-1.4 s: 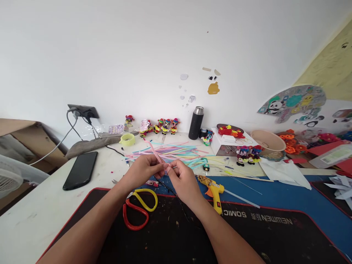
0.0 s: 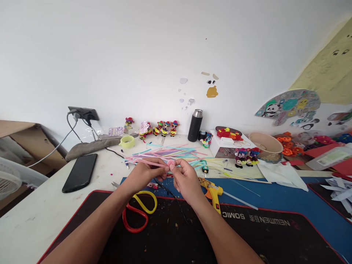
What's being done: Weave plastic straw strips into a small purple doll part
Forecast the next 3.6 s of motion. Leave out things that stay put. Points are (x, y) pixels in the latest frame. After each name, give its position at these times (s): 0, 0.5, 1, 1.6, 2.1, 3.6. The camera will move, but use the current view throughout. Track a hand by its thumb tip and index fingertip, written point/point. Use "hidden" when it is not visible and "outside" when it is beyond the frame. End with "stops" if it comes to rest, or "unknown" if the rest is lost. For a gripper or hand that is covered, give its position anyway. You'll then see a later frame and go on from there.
pinkish-purple woven straw piece: (171, 164) (166, 168) (165, 170) (168, 167) stops
right hand: (170, 161)/(172, 168) (165, 167)/(168, 173) (162, 169)/(167, 176) (169, 163)/(171, 170) (167, 165)/(170, 171) (166, 166)/(168, 173)

